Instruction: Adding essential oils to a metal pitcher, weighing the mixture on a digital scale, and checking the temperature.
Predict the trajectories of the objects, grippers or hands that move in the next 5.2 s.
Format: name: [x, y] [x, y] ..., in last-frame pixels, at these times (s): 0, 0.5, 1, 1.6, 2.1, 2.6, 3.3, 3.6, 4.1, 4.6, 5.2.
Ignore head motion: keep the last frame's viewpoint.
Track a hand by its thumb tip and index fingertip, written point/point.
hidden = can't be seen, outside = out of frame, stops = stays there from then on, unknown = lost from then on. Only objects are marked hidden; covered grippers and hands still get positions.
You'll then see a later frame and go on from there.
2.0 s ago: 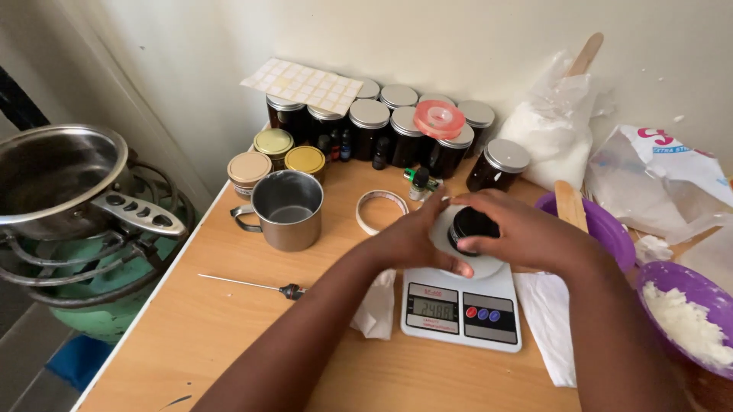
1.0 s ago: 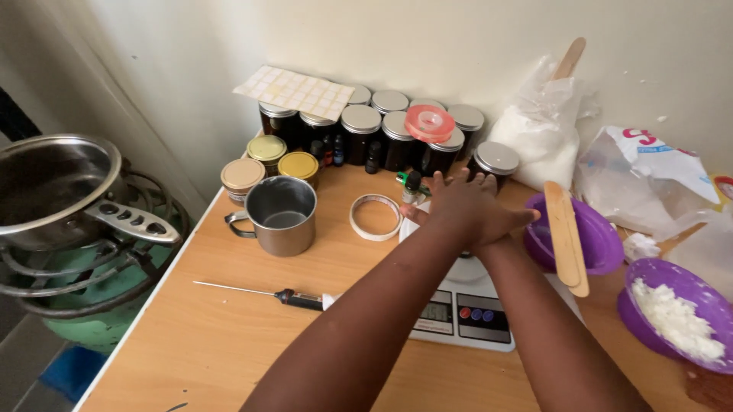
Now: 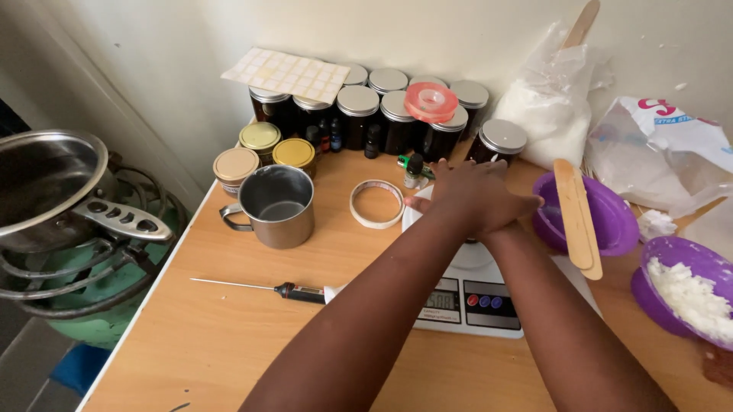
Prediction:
small black jar with black lid: hidden [464, 243] [464, 243] [464, 225] [445, 205] [365, 167] [327, 177] stops
thin white tape roll: [377, 204] [377, 204] [377, 204] [377, 204] [377, 204] [352, 254] [349, 265] [345, 264] [344, 248] stops
black digital probe thermometer: [289, 292] [289, 292] [289, 292] [289, 292] [289, 292] [289, 292] [289, 292] [289, 292] [289, 292] [296, 317] [202, 360]
crumpled white tissue: [332, 294] [332, 294] [332, 294] [332, 294] [332, 294] [332, 294] [332, 294] [332, 294] [372, 316] [379, 338] [302, 299]
left hand: [521, 200]/[509, 168] [446, 247]/[443, 204] [320, 242]/[329, 243] [330, 260]/[337, 263] [393, 257]/[387, 232] [372, 301]/[354, 290] [336, 296]/[340, 300] [333, 288]/[333, 298] [336, 271]/[338, 276] [319, 328]/[325, 295] [214, 377]/[226, 388]
right hand: [420, 194]/[450, 174] [415, 187]/[428, 163] [427, 177]/[443, 151] [460, 248]/[459, 203] [445, 232]/[442, 184] [378, 190]/[360, 160] [344, 198]/[316, 166] [341, 215]/[348, 211] [386, 365]/[363, 344] [401, 344]/[377, 326] [303, 311]/[289, 303]

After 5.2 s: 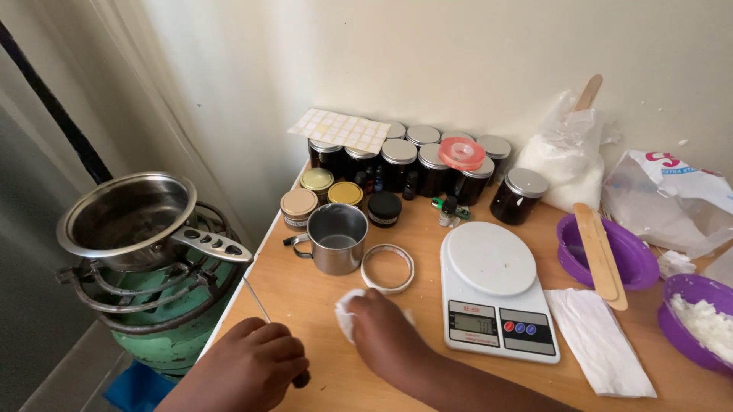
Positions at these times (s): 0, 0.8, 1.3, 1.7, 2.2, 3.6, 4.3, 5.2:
thin white tape roll: [387, 268] [387, 268] [383, 236] stops
black digital probe thermometer: [283, 349] [280, 309] stops
crumpled white tissue: [352, 311] [423, 305] [429, 240] [428, 256] stops
white digital kitchen scale: [496, 292] [496, 292] [496, 292] [491, 290] [500, 307] stops
pair of wooden stirring sticks: [599, 255] [599, 255] [599, 255] [599, 255] [599, 255] [602, 256] [494, 259] [445, 248]
left hand: [287, 369]/[296, 380] [270, 356]/[282, 344] [251, 354]/[284, 342] [262, 351]/[278, 336] [265, 328]/[265, 311] [457, 268]/[425, 237] [496, 328]/[497, 316] [457, 292]/[452, 302]
right hand: [356, 319]/[343, 313] [436, 356]/[412, 319] [414, 275]/[408, 282] [465, 243]/[454, 225] [485, 268]/[487, 246] [591, 252]/[600, 238] [494, 275]/[489, 260] [453, 310]/[450, 309]

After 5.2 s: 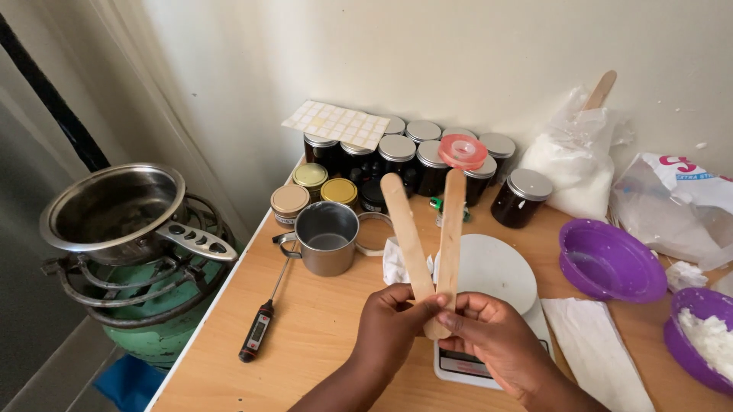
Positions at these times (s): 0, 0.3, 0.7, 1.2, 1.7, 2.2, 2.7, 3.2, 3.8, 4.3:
pair of wooden stirring sticks: [431, 254] [506, 211] [631, 223] [605, 246] stops
folded white paper towel: [596, 353] [596, 353] [596, 353] [596, 353] [591, 348] [487, 320] [432, 311] [440, 310] [460, 322] [468, 334]
left hand: [446, 298]/[441, 308] [451, 302]/[442, 280] [434, 293]/[438, 287] [430, 296]/[436, 293] [428, 276]/[439, 333] [489, 351]/[490, 331] [447, 300]/[441, 304] [450, 301]/[446, 289] [450, 308]/[443, 274] [463, 322]/[456, 305]
right hand: [443, 315]/[440, 314] [504, 275]/[501, 270] [610, 257]/[620, 252] [610, 273]/[612, 266] [562, 341]/[585, 345] [485, 364]/[472, 334] [449, 324]/[442, 271] [445, 329]/[446, 326] [464, 313]/[456, 288] [484, 316]/[492, 340]

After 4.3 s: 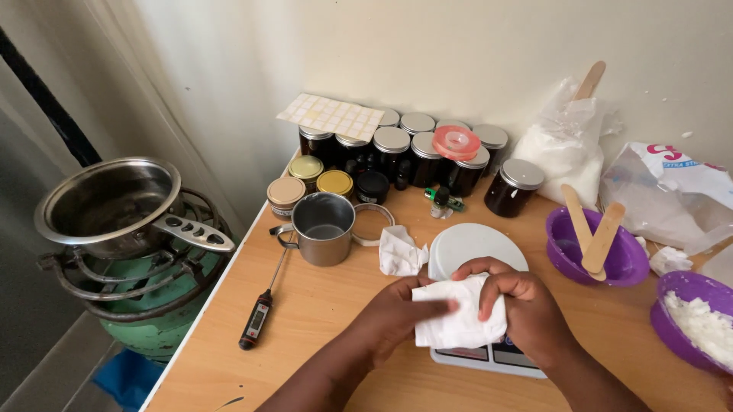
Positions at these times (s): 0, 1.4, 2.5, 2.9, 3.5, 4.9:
folded white paper towel: [460, 312] [450, 294] [648, 184] [657, 222] [642, 229] [642, 229]
left hand: [457, 306]/[450, 290] [443, 298]/[437, 287] [403, 248]/[423, 269] [408, 253]/[428, 275] [406, 260]/[423, 281] [418, 274]/[427, 275]
right hand: [478, 301]/[486, 322] [458, 300]/[449, 280] [665, 191]/[666, 180] [684, 223]/[679, 222] [654, 180]/[637, 179] [642, 257]/[639, 258]

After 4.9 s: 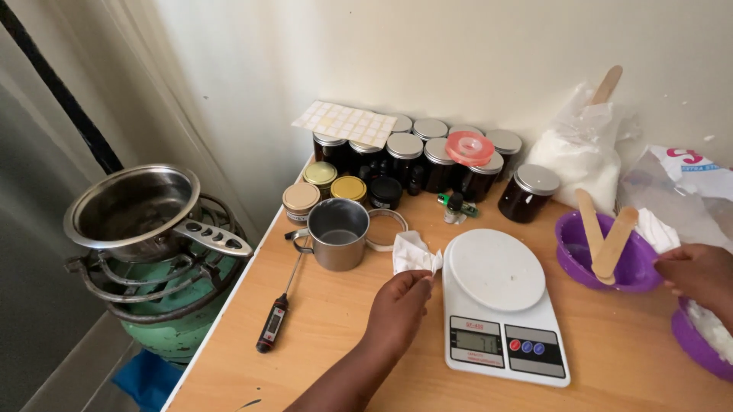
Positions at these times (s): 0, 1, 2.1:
purple bowl of white wax flakes: [706, 334] outside outside
left hand: [430, 281]/[439, 282] [445, 298]/[446, 284] [446, 300]/[447, 287]
right hand: [660, 264]/[657, 265] outside/[731, 350] [574, 290]/[578, 276]

